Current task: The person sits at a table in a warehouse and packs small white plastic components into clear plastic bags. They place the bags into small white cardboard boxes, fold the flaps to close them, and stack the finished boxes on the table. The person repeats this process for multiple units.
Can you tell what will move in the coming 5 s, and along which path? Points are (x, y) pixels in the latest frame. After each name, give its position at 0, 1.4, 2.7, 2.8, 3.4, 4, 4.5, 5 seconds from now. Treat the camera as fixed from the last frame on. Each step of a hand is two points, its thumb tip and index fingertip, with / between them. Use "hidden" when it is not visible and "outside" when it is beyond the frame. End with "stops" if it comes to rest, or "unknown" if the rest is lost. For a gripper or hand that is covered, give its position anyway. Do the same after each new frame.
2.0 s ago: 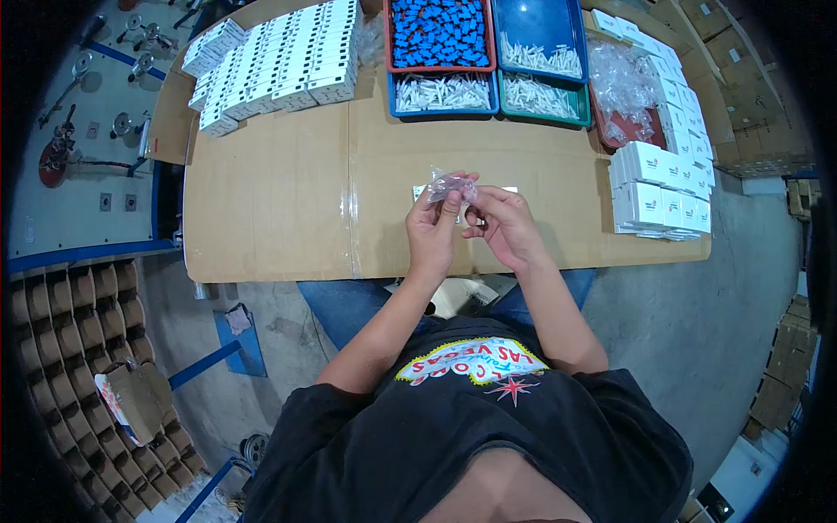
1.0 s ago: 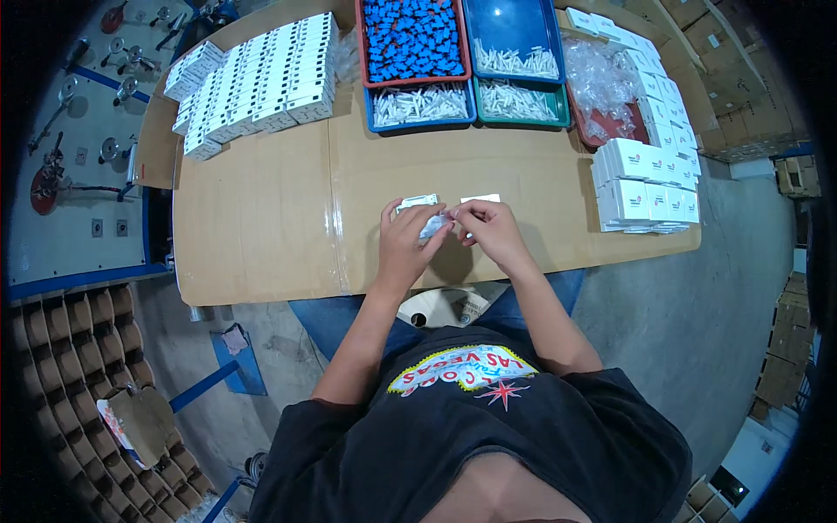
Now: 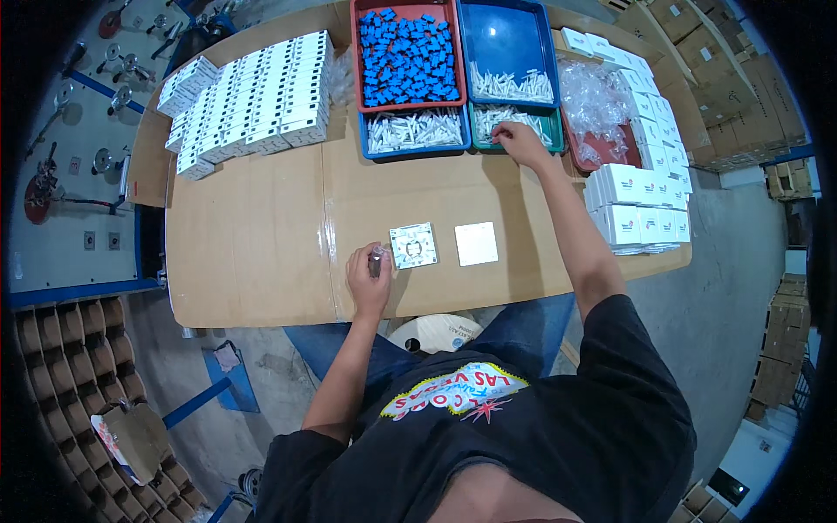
small white plastic piece: hidden (499, 117) (394, 227) (398, 204) (379, 149) hidden hidden hidden
small white plastic piece: hidden hidden hidden hidden hidden (394, 220) (385, 240) hidden
right hand: (499, 135)/(493, 135) (498, 126)/(497, 116) (399, 227)/(399, 223) (402, 204)/(400, 200) (377, 151)/(381, 145) (398, 218)/(400, 217) (389, 240)/(388, 238) (393, 254)/(394, 255)

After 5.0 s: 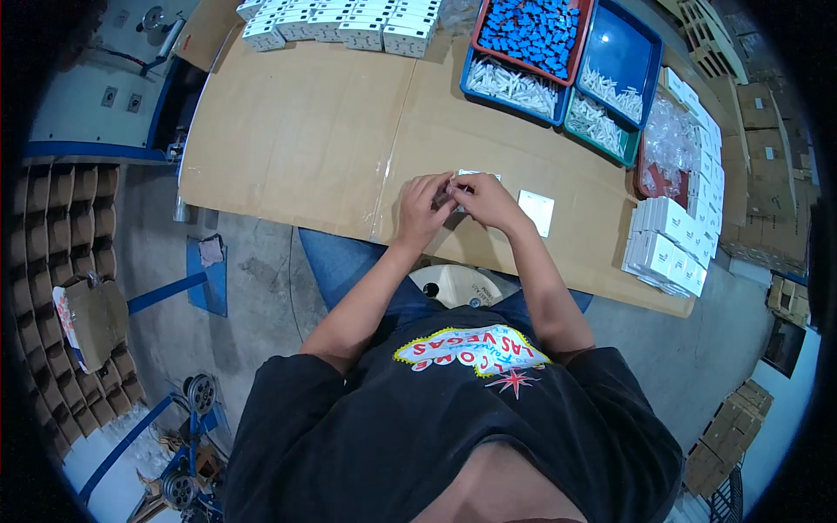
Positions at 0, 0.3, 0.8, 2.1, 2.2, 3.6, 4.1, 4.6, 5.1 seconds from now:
small clear plastic bag: (446, 192) (460, 193) (481, 193) (494, 198) (494, 197) (478, 208) (425, 186) (433, 192) (434, 192)
left hand: (450, 197)/(445, 170) (447, 187)/(453, 179) (471, 190)/(474, 181) (488, 202)/(490, 184) (488, 202)/(490, 183) (489, 219)/(489, 192) (439, 185)/(435, 170) (442, 195)/(440, 178) (445, 193)/(440, 178)
right hand: (452, 192)/(450, 194) (477, 190)/(471, 191) (490, 200)/(492, 189) (507, 209)/(503, 202) (508, 209)/(504, 202) (496, 207)/(490, 200) (614, 116)/(612, 113) (612, 103)/(616, 103) (615, 82)/(621, 76)

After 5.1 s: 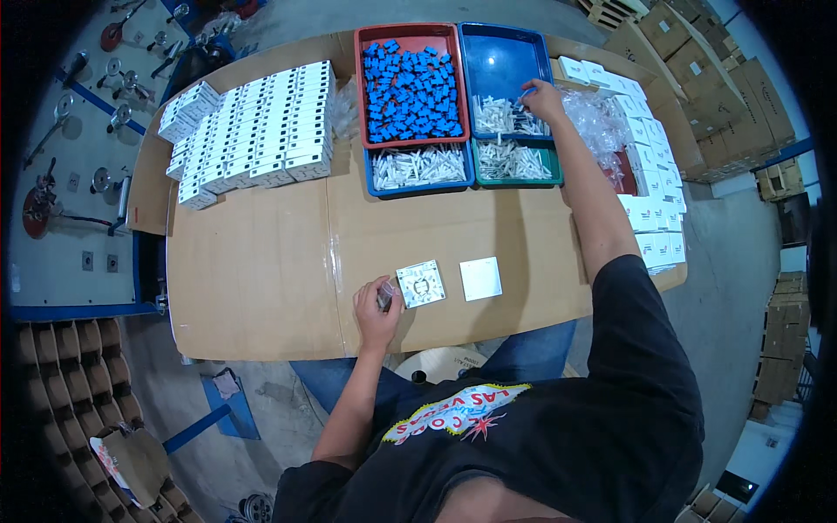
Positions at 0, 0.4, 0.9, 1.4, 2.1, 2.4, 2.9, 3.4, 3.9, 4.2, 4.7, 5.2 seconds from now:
small clear plastic bag: (386, 294) (387, 293) (390, 290) (391, 289) (392, 286) (391, 289) (394, 290) (393, 287) (414, 280) stops
small white plastic piece: (524, 93) (533, 106) (458, 231) (392, 277) (396, 280) hidden hidden hidden hidden hidden hidden hidden
left hand: (396, 292)/(387, 280) (398, 291)/(387, 279) (403, 289)/(388, 275) (402, 289)/(389, 272) (402, 288)/(390, 272) (401, 290)/(391, 272) (402, 292)/(393, 273) (397, 291)/(376, 270) (404, 294)/(408, 279) (409, 295)/(413, 285) stops
right hand: (517, 102)/(521, 92) (533, 106)/(537, 99) (464, 225)/(462, 219) (398, 280)/(397, 273) (399, 282)/(402, 277) (396, 287)/(394, 278) (395, 294)/(395, 286) (400, 285)/(401, 277) (420, 280)/(418, 280) (421, 285)/(415, 278) (425, 293)/(427, 285) (421, 284)/(422, 277)

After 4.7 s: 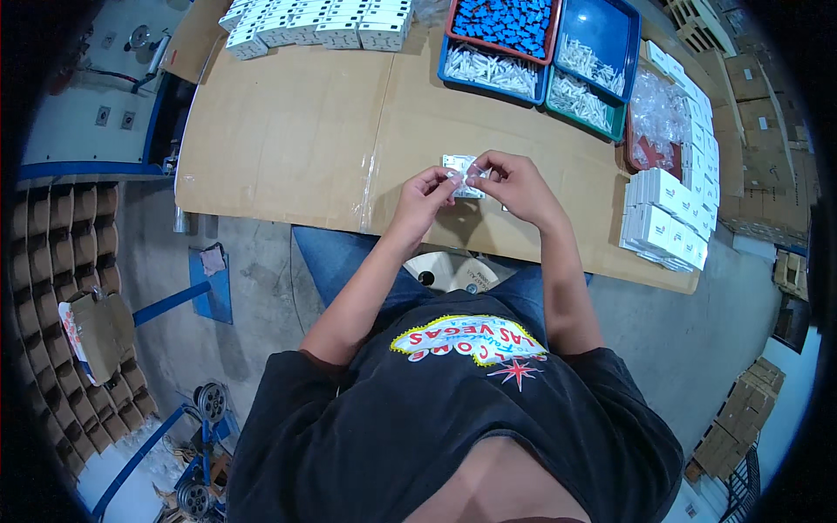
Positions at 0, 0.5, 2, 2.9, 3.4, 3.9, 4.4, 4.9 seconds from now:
small clear plastic bag: (462, 174) (463, 169) (462, 177) (422, 191) (423, 190) (430, 192) stops
small white plastic piece: hidden hidden hidden hidden (563, 102) (483, 156) (435, 176) (442, 180)
left hand: (455, 179)/(459, 176) (458, 180)/(460, 173) (470, 182)/(463, 165) (436, 192)/(426, 181) (438, 191)/(428, 179) (446, 196)/(435, 180) stops
right hand: (471, 182)/(474, 177) (470, 172)/(472, 167) (476, 176)/(469, 174) (565, 108)/(568, 106) (561, 103)/(570, 102) (486, 156)/(489, 150) (443, 183)/(442, 173) (443, 178)/(446, 179)

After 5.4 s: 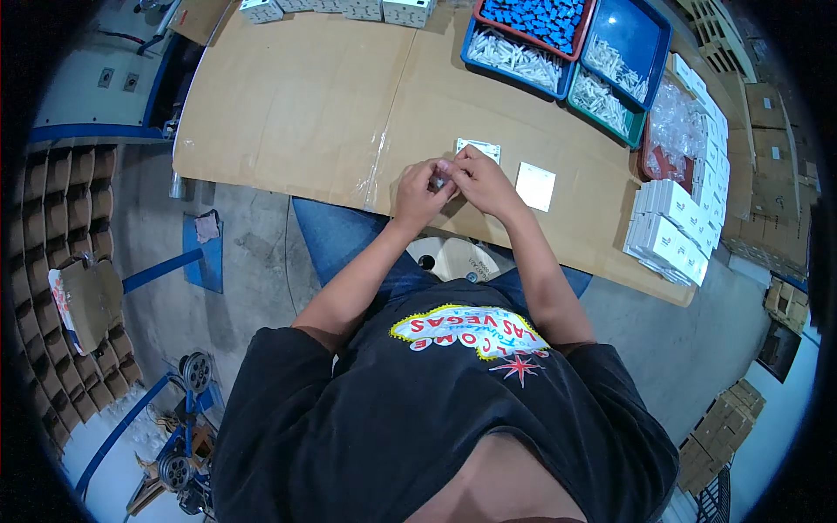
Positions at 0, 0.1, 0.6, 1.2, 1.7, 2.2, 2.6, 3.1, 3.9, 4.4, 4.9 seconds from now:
small clear plastic bag: (441, 175) (440, 176) (441, 172) (486, 153) (480, 160) (483, 154) stops
left hand: (454, 183)/(444, 166) (455, 183)/(445, 167) (455, 180)/(448, 160) (469, 165)/(472, 160) (468, 166)/(469, 170) (462, 156)/(467, 154) (461, 155)/(467, 158) (459, 156)/(466, 158) (459, 160)/(467, 170) (459, 156)/(468, 166) (460, 156)/(468, 161)
right hand: (444, 167)/(452, 175) (445, 167)/(450, 175) (447, 166)/(450, 176) (493, 170)/(488, 159) (485, 172)/(485, 169) (486, 165)/(484, 159) (480, 174)/(482, 167) (479, 171)/(482, 165) (480, 170)/(481, 163) stops

